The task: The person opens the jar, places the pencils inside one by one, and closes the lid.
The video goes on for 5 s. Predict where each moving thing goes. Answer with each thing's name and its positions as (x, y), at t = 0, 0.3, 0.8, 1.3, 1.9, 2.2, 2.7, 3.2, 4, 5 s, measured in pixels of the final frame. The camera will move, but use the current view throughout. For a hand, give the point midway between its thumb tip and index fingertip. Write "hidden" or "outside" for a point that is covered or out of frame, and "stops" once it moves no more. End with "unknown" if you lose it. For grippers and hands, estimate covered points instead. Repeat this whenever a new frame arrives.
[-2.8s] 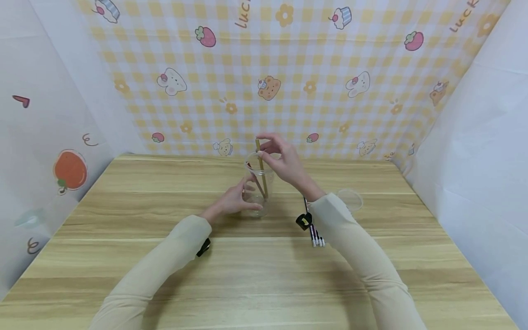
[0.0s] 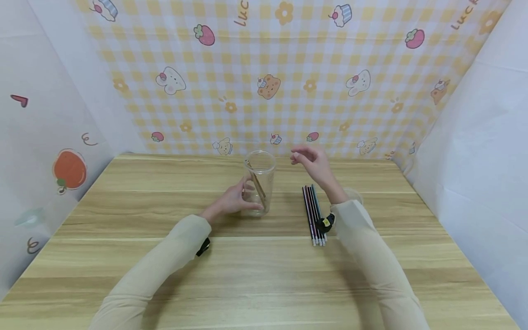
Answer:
black striped pencil: (316, 214) (316, 214) (316, 214) (316, 214) (315, 214) (315, 214) (316, 215) (320, 212) (319, 199) (304, 180)
right hand: (291, 152) (297, 160) (304, 174) (312, 185) (310, 190) (309, 191) (311, 191) (313, 182) (311, 166) (299, 153)

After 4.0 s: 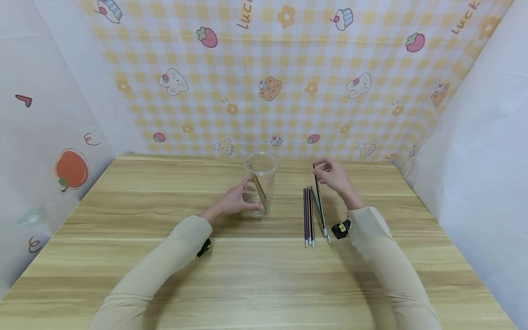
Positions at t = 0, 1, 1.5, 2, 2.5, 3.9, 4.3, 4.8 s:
black striped pencil: (320, 200) (305, 181) (301, 167) (296, 142) (301, 124) (264, 174) (264, 180) (268, 183)
right hand: (312, 167) (300, 155) (295, 139) (295, 113) (312, 97) (270, 154) (267, 160) (269, 161)

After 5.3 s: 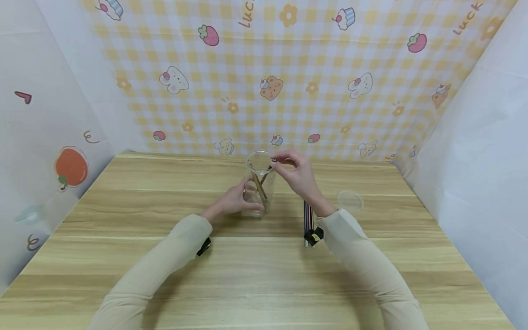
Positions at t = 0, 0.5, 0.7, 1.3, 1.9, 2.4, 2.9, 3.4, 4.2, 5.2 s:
green pencil: (321, 215) (321, 215) (321, 215) (321, 215) (320, 214) (321, 214) (322, 212) (328, 202) (328, 182) (309, 160)
right hand: (270, 161) (276, 157) (285, 152) (304, 168) (312, 187) (313, 192) (315, 191) (325, 178) (331, 156) (316, 150)

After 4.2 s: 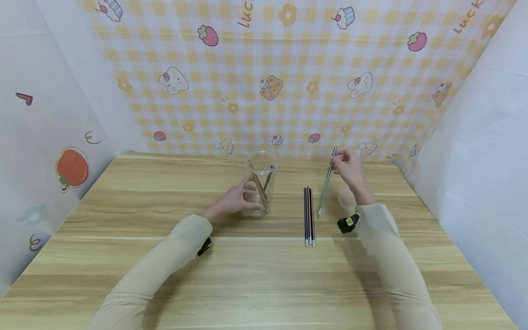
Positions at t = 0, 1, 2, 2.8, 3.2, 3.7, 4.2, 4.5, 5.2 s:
green pencil: (328, 182) (308, 160) (299, 149) (276, 164) (269, 168) (265, 173) (266, 178) stops
right hand: (331, 156) (316, 149) (312, 148) (282, 161) (275, 161) (271, 163) (269, 163) (269, 164) (296, 153)

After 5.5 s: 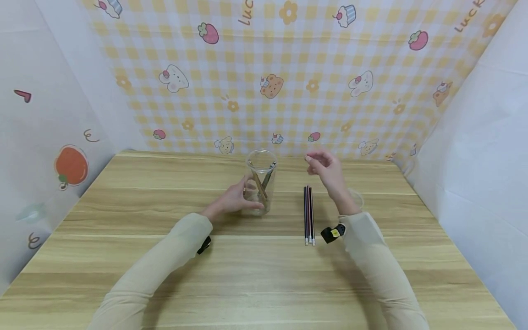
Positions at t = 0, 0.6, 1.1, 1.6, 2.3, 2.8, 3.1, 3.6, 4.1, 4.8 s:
black striped pencil: (312, 215) (312, 215) (312, 215) (312, 216) (310, 215) (310, 215) (309, 216) (312, 217) (314, 201) (319, 151)
right hand: (305, 156) (309, 180) (310, 190) (308, 192) (304, 192) (302, 192) (301, 192) (303, 190) (316, 165) (345, 127)

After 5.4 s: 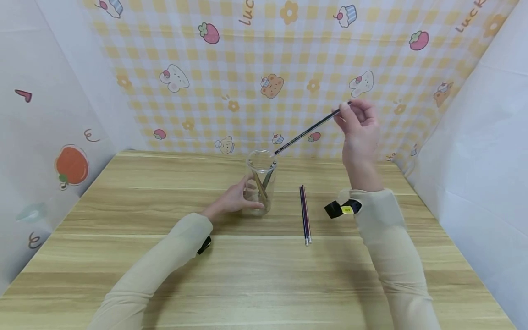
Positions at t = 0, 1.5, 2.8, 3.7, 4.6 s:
black striped pencil: (310, 129) (265, 180) (264, 184) stops
right hand: (345, 101) (265, 144) (293, 147) (300, 197) (307, 188)

